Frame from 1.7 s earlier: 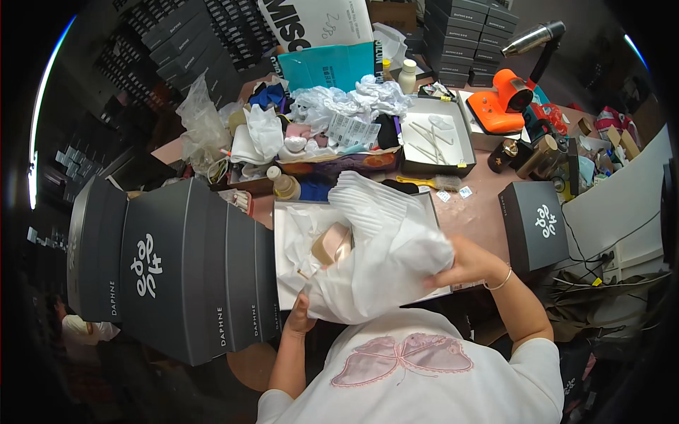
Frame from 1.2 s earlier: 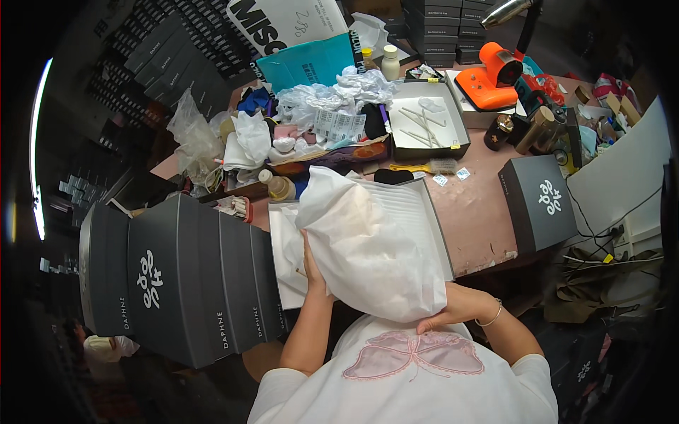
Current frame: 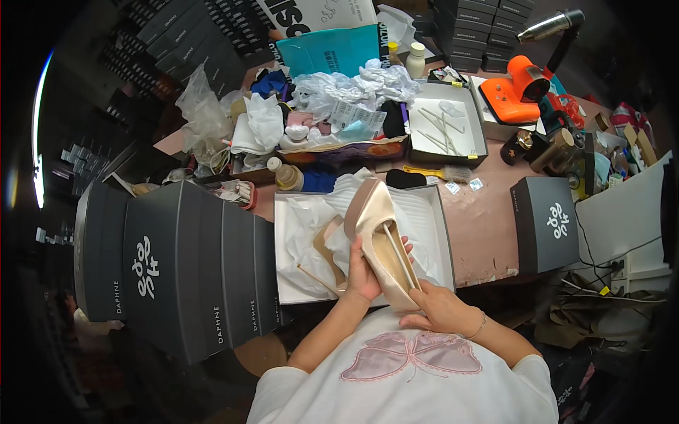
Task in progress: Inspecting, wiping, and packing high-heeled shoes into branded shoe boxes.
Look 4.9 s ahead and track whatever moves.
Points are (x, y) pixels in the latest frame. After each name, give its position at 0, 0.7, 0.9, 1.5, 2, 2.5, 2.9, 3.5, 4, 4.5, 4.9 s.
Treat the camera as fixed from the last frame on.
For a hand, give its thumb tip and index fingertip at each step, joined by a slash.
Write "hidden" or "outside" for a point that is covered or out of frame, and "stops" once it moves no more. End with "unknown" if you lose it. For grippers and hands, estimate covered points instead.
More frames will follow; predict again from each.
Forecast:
champagne satin high-heeled shoe: (382, 242) (378, 258) (382, 271) (376, 275) (373, 267) (373, 270) (380, 275) (370, 239) (403, 304) (408, 306) (387, 273)
left hand: (359, 233)/(395, 231) (351, 250)/(384, 242) (355, 258)/(380, 248) (355, 258)/(382, 253) (345, 252)/(378, 247) (349, 250)/(378, 245) (357, 253)/(383, 247) (368, 265)/(378, 242) (381, 307)/(369, 284) (390, 320)/(373, 264) (350, 215)/(364, 214)
right hand: (403, 321)/(415, 301) (390, 250)/(386, 239) (384, 257)/(385, 253) (383, 265)/(383, 261) (383, 251)/(387, 245) (379, 255)/(375, 247) (382, 258)/(384, 255) (396, 217)/(380, 209) (407, 325)/(387, 273) (437, 312)/(399, 272) (420, 314)/(410, 268)

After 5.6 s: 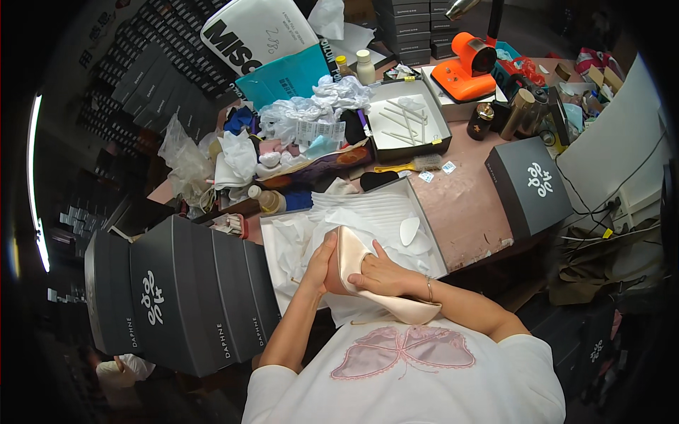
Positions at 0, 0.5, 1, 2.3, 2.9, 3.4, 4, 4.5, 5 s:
champagne satin high-heeled shoe: (371, 284) (379, 282) (382, 286) (347, 275) (373, 279) (369, 274) (378, 275) (371, 275) (374, 271)
white pointed toe insert: (408, 230) (408, 230) (408, 230) (395, 229) (365, 254) (360, 256) hidden hidden hidden
crumpled tissue paper wad: (411, 230) (411, 230) (411, 230) (411, 230) (411, 230) (411, 230) (411, 230) (414, 230) (393, 234)
curved white foam strip: hidden hidden hidden hidden (413, 242) (400, 233) (366, 252) stops
left hand: (333, 236)/(351, 238) (344, 232)/(361, 234) (349, 235)/(364, 240) (338, 262)/(365, 255) (340, 261)/(370, 252) (339, 263)/(374, 260) (356, 260)/(378, 255) (358, 267)/(379, 263) (350, 262)/(380, 259)
right hand: (350, 278)/(359, 279) (385, 284)/(377, 275) (371, 270)/(377, 269) (402, 218)/(398, 211) (368, 273)/(368, 269) (394, 239)/(393, 235) (369, 249)/(360, 233) (413, 237)/(415, 234) (397, 236)/(396, 228)

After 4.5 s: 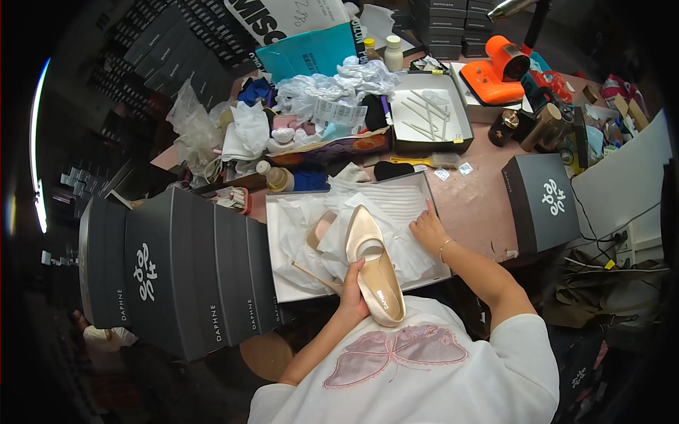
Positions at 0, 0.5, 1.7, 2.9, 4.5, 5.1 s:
champagne satin high-heeled shoe: (373, 267) (375, 264) (394, 264) (398, 219) (371, 227) (394, 242)
champagne satin high-heeled shoe: (320, 235) (320, 235) (320, 235) (333, 245) (325, 233) (347, 250)
crumpled tissue paper wad: (421, 225) (402, 230) (386, 248) (399, 217) hidden hidden
left hand: (361, 258)/(383, 256) (354, 252)/(384, 252) (379, 250)/(402, 251) (346, 282)/(340, 258) (335, 237)/(326, 197) (331, 217)/(351, 205)
right hand: (418, 231)/(420, 229) (406, 231)/(406, 223) (390, 239)/(398, 197) (410, 246)/(411, 234) (394, 220)/(382, 203) (405, 206)/(387, 207)

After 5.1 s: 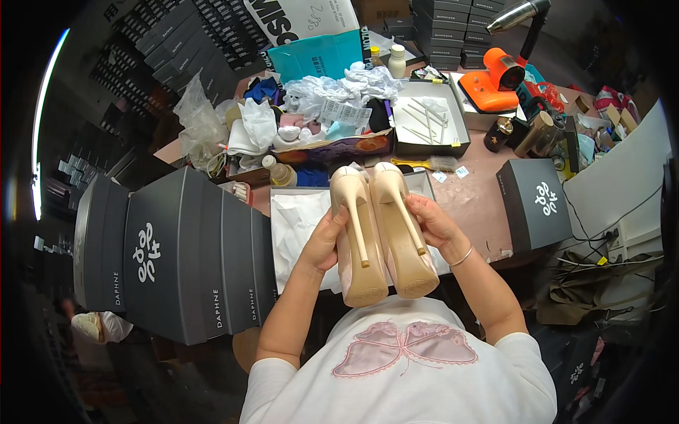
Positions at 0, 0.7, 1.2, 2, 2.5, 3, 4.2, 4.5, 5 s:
champagne satin high-heeled shoe: (401, 228) (421, 218) (480, 212) (484, 222) stops
champagne satin high-heeled shoe: (358, 233) (368, 225) (377, 226) (363, 247) (367, 246) (370, 228) (391, 206) (486, 214) (503, 221)
white fabric dust bag: (424, 212) (424, 212) (424, 212) (424, 212) (424, 212) (424, 212) (424, 212) (394, 238) (413, 135)
left hand: (341, 205)/(358, 197) (359, 214)/(367, 196) (391, 233)/(384, 206) (299, 225)/(311, 221) (313, 221)/(322, 218) (317, 225)/(321, 217) (357, 209)/(349, 184) (387, 202)/(379, 206) (422, 183)/(409, 190)
right hand: (409, 198)/(392, 200) (434, 213)/(426, 200) (480, 209)/(474, 200) (422, 265)/(416, 230) (431, 236)/(416, 229) (413, 259)/(418, 225) (409, 268)/(413, 225) (503, 252)/(482, 237) (527, 254)/(499, 241)

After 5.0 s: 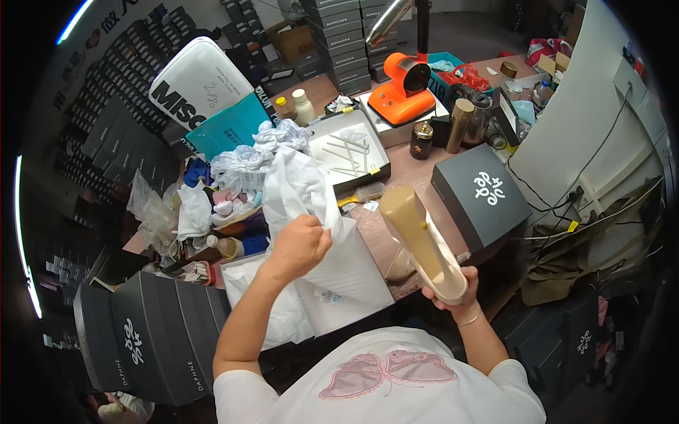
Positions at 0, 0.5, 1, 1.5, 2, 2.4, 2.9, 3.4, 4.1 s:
champagne satin high-heeled shoe: (402, 265) (402, 265) (402, 265) (402, 265) (402, 265) (402, 265) (402, 265) (409, 229) (420, 253)
champagne satin high-heeled shoe: (424, 244) (355, 323) (339, 336) (365, 304) (383, 290) (458, 241) (498, 207) stops
white fabric dust bag: (300, 196) (301, 290) (288, 280) (285, 282) (366, 293) (456, 238) (497, 209) stops
white fabric dust bag: (271, 307) (271, 307) (271, 307) (271, 307) (271, 307) (271, 307) (271, 307) (279, 300) (293, 261)
left hand: (326, 235)/(318, 244) (285, 322)/(279, 321) (276, 300)/(259, 290) (258, 296)/(256, 276) (385, 362)/(393, 354) (413, 353)/(419, 346) (248, 292)/(233, 283) (274, 265)/(267, 260) (280, 285)/(280, 277)
right hand: (466, 266)/(429, 262) (381, 324)/(372, 317) (372, 351)/(366, 332) (394, 313)/(379, 288) (381, 295)/(377, 274) (464, 229)/(457, 219) (491, 264)/(487, 262) (404, 280)/(396, 262) (443, 286)/(450, 273)

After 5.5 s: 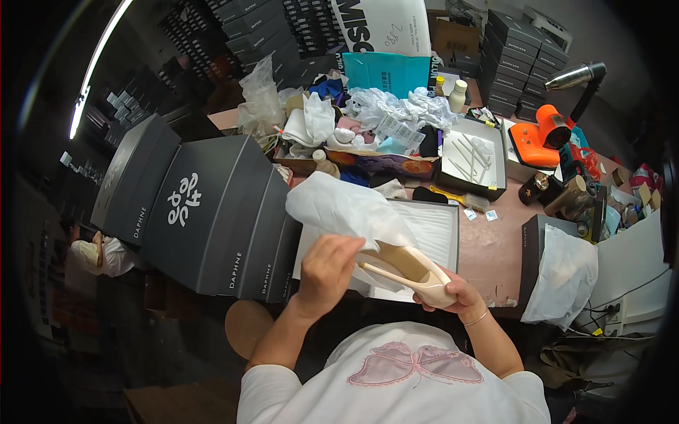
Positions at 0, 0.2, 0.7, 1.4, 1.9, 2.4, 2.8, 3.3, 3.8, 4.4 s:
champagne satin high-heeled shoe: (405, 270) (379, 246) (374, 238) (431, 199) (483, 228) (519, 206) (418, 201) (400, 227) hidden hidden
white fabric dust bag: (345, 210) (355, 215) (392, 233) (437, 237) (463, 287) (522, 266) (416, 246) (400, 256) (426, 263) (444, 276)
ribbed white foam sheet: (426, 231) (426, 231) (426, 231) (426, 231) (426, 231) (451, 239) (492, 262) stops
ribbed white foam sheet: hidden (350, 247) (350, 247) (350, 247) (350, 247) (350, 247) (350, 247) (346, 244) (430, 243) (443, 237)
left hand: (350, 254)/(360, 240) (407, 292)/(424, 286) (405, 332)/(416, 320) (422, 294)/(422, 265) (412, 260)/(378, 223) (459, 218)/(465, 213) (423, 325)/(428, 322) (361, 288)/(361, 286) (405, 265)/(405, 253) (468, 251)/(472, 243)
right hand: (450, 283)/(415, 264) (417, 265)/(399, 256) (399, 253)/(393, 240) (468, 251)/(462, 231) (479, 314)/(458, 300) (521, 280)/(493, 257) (431, 254)/(420, 252) (406, 278)/(412, 263) (439, 255)/(430, 251) (552, 338)/(576, 326)

